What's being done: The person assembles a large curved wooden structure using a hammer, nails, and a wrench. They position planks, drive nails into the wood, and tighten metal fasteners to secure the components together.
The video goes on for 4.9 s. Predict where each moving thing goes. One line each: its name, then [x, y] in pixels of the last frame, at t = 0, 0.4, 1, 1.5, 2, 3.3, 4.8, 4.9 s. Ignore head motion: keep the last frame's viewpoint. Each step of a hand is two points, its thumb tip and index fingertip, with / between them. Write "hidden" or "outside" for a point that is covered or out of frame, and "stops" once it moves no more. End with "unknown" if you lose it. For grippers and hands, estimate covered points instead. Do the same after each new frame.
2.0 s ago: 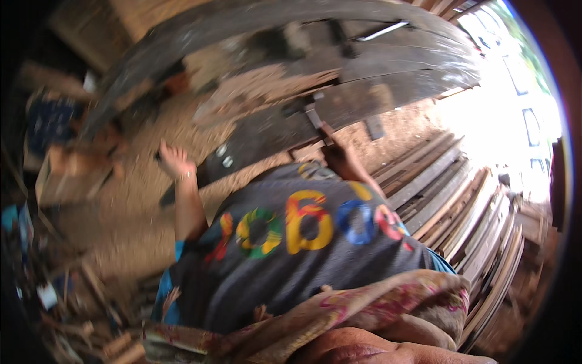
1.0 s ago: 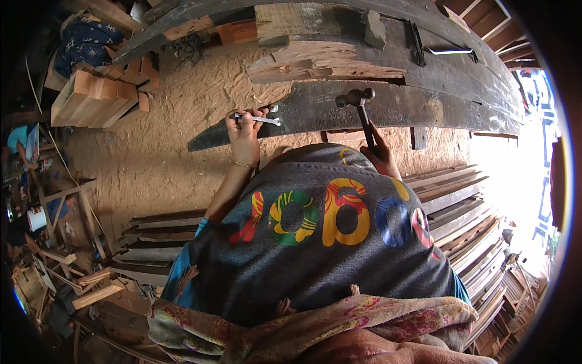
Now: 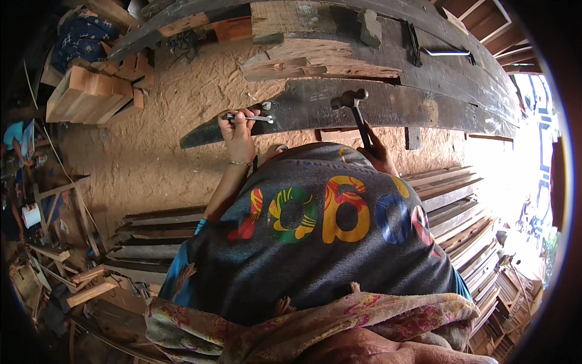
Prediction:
ball-peen hammer: [356, 114] [329, 104] [230, 117] [238, 104] [310, 10] [323, 26] stops
black pincers: [413, 44] [413, 44] [413, 44] [413, 44] [413, 44] [405, 27] [412, 178] [398, 180]
left hand: [241, 113]/[237, 113] [259, 114]/[256, 113] [261, 117]/[262, 113] [248, 110]/[251, 112] [268, 122]/[255, 119] [255, 132]/[241, 123] [337, 120]/[344, 104] [298, 106]/[305, 95]
right hand: [358, 152]/[364, 125] [352, 137]/[341, 105] [309, 136]/[267, 111] [300, 126]/[273, 92] [310, 30]/[306, 11] [401, 35]/[404, 31] [414, 168]/[406, 166] [406, 168]/[397, 167]

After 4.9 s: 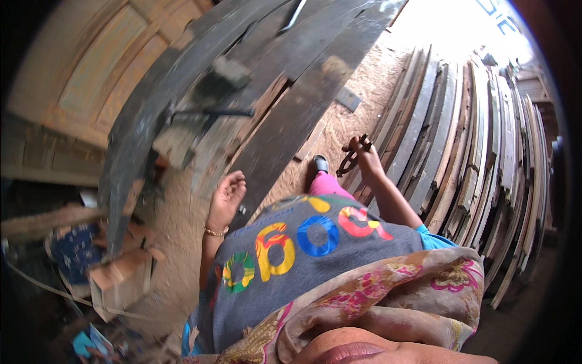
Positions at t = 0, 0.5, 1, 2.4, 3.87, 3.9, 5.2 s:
black pincers: [353, 157] [283, 196] [234, 230] [181, 263] [181, 253] [183, 251] [173, 276]
left hand: [243, 187]/[240, 173] [205, 231]/[201, 226] [210, 234]/[204, 227] [168, 243]/[169, 238] [165, 219]/[167, 215] [166, 218]/[167, 214] [156, 217]/[158, 212]
right hand: [354, 137]/[349, 141] [320, 143]/[315, 139] [298, 165]/[310, 142] [256, 191]/[264, 184] [273, 186]/[270, 186] [273, 180]/[269, 182] [265, 210]/[303, 208]

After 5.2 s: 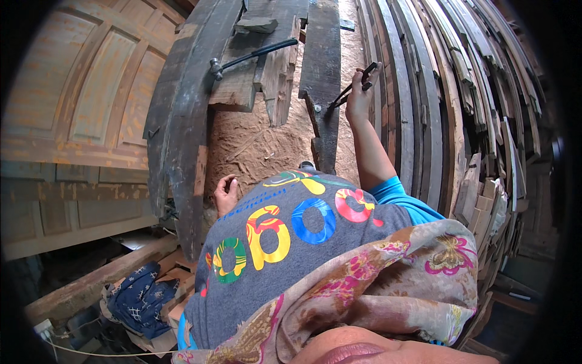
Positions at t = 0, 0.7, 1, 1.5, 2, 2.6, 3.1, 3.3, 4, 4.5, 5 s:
black pincers: [351, 88] [339, 85] [323, 90] [343, 82] [330, 88] [330, 89] [327, 88] [325, 88] [331, 81] [317, 78] [330, 88]
metal nail: [328, 111] [319, 118] [298, 125] hidden hidden hidden hidden hidden hidden hidden hidden
left hand: [235, 179]/[235, 175] [278, 134]/[282, 127] [297, 123]/[299, 117] [242, 152]/[245, 151] [194, 204]/[203, 213] [197, 198]/[207, 207] [206, 193]/[216, 204] [210, 190]/[220, 200] [210, 189]/[220, 199] [229, 173]/[239, 185] [231, 171]/[240, 183]
right hand: [358, 70]/[378, 65] [360, 47]/[349, 55] [348, 57]/[328, 59] [359, 63]/[356, 50] [338, 73]/[336, 56] [339, 71]/[339, 58] [329, 64]/[328, 71] [329, 58]/[329, 68] [332, 50]/[328, 57] [306, 41]/[307, 51] [335, 61]/[332, 68]

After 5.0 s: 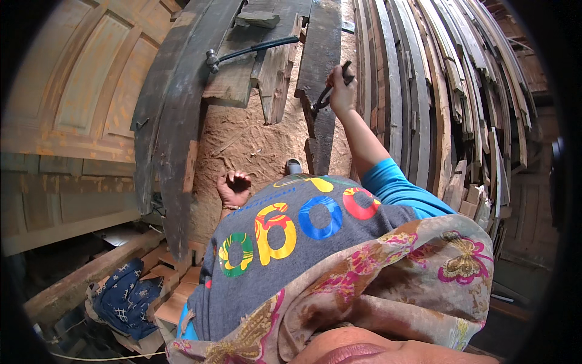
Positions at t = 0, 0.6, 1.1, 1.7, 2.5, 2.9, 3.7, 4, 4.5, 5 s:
black pincers: [329, 90] [322, 80] [343, 90] [333, 87] [341, 79] [322, 124] [395, 124] [425, 111] [445, 124] [425, 41]
metal nail with wide silver head: [314, 109] [316, 109] [315, 109] [319, 106] [320, 104] [280, 157] hidden hidden hidden hidden
left hand: [222, 168]/[230, 181] [220, 154]/[229, 168] [211, 167]/[220, 180] [204, 172]/[214, 185] [218, 174]/[228, 186] [273, 142]/[288, 149] [330, 143]/[331, 141] [328, 114]/[332, 115] [323, 80]/[328, 87] [331, 34]/[336, 40]
right hand: [337, 64]/[333, 71] [319, 43]/[316, 54] [359, 78]/[352, 67] [335, 73]/[338, 66] [361, 50]/[348, 55] [364, 91]/[341, 91] [413, 137]/[411, 101] [433, 115]/[432, 92] [460, 129]/[456, 112] [438, 41]/[433, 32]

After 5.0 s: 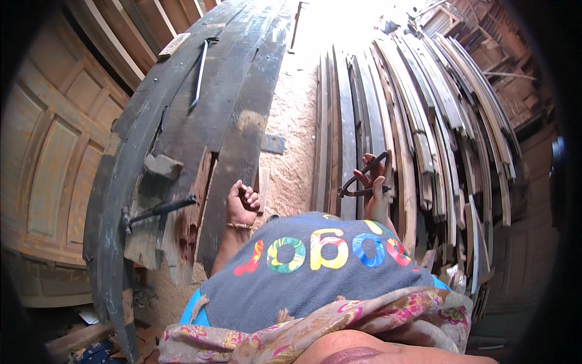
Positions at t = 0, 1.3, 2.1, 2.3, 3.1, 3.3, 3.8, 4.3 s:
black pincers: [365, 178] [284, 37] [276, 41] [277, 42] [275, 49] [274, 49] [276, 52] [286, 43]
left hand: [239, 181]/[242, 191] [243, 112]/[243, 120] stops
right hand: [384, 178]/[383, 154] [289, 28]/[282, 25] [273, 32]/[276, 25] [272, 32]/[278, 25] [267, 30]/[269, 34] [266, 33]/[269, 32] [271, 31]/[271, 39] [290, 26]/[293, 26]

